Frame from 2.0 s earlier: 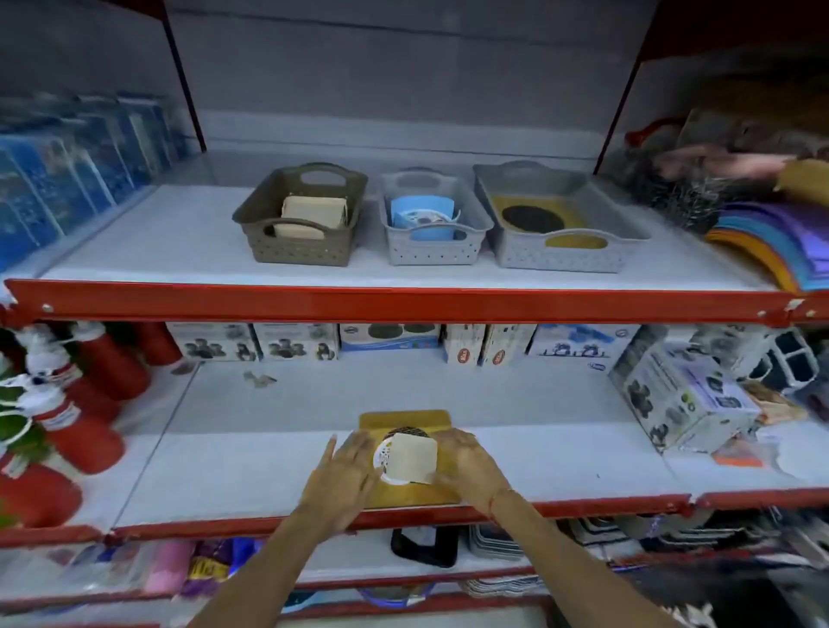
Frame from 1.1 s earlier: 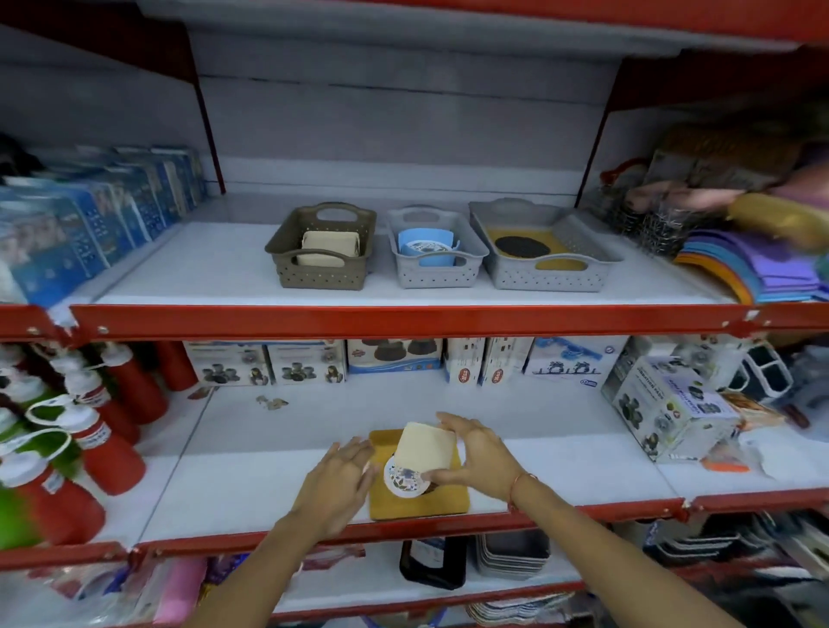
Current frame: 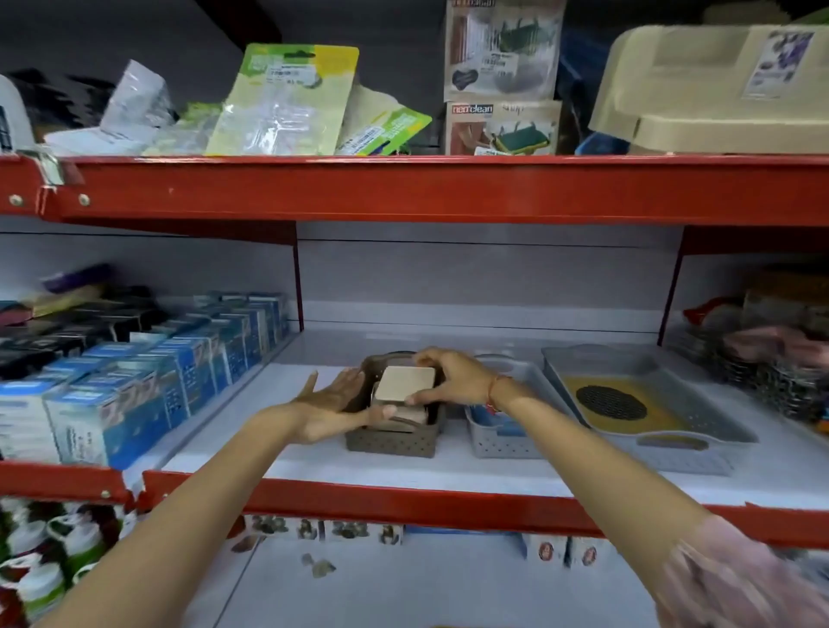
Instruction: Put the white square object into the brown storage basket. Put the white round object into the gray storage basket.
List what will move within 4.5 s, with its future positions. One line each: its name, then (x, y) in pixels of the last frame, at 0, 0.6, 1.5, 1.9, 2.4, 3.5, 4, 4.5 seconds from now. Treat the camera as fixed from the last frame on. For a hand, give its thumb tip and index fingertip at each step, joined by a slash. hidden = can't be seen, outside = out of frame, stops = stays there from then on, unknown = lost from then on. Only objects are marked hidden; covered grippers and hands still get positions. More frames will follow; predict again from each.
white round patterned disc: outside outside outside outside outside (546, 405) (502, 402) (505, 405)
left hand: (392, 411)/(378, 369) (391, 412)/(376, 371) outside/(460, 613) outside outside (521, 432)/(482, 362) (501, 429)/(480, 385) (490, 420)/(496, 401)
right hand: (409, 403)/(415, 365) (432, 391)/(431, 383) outside outside outside (538, 436)/(556, 383) (498, 402)/(509, 410) (556, 399)/(536, 399)

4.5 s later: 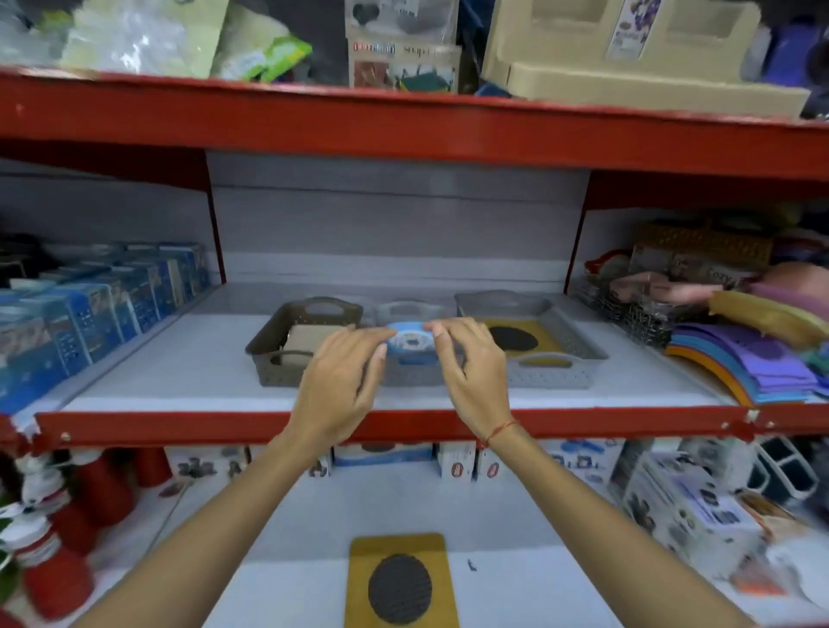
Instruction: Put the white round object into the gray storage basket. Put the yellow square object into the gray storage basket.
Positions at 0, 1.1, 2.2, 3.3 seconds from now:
yellow square mat with black mesh circle: (400, 585) (400, 581) (479, 473) (538, 325)
left hand: (381, 347)/(390, 333) (362, 577)/(344, 590) (428, 530)/(412, 476) (514, 341)/(502, 349)
right hand: (440, 328)/(426, 331) (421, 567)/(449, 547) (529, 540)/(522, 419) (564, 341)/(553, 332)

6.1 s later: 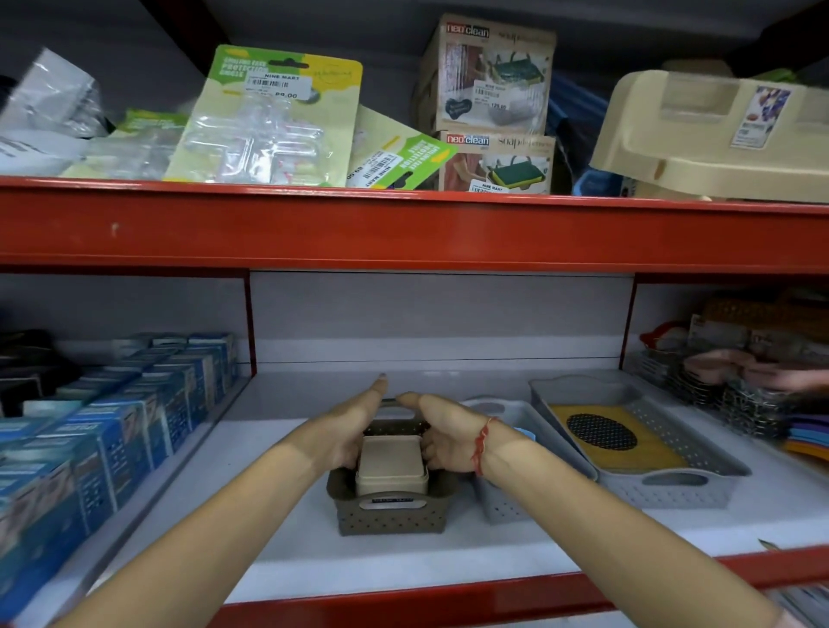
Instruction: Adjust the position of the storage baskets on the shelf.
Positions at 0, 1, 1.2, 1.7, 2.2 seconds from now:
brown storage basket: (391, 477) (414, 494) (420, 504) (417, 503) (430, 521)
small gray storage basket: (521, 456) (541, 489) (554, 497) (565, 507) (565, 507)
large gray storage basket: (632, 443) (632, 443) (632, 443) (633, 439) (667, 475)
left hand: (406, 374)/(388, 397) (491, 540)/(464, 574) (495, 555)/(472, 587) (540, 550)/(506, 504) (585, 597)/(526, 512)
right hand: (406, 406)/(400, 412) (518, 541)/(515, 547) (530, 553)/(520, 554) (614, 471)/(628, 497) (680, 539)/(669, 538)

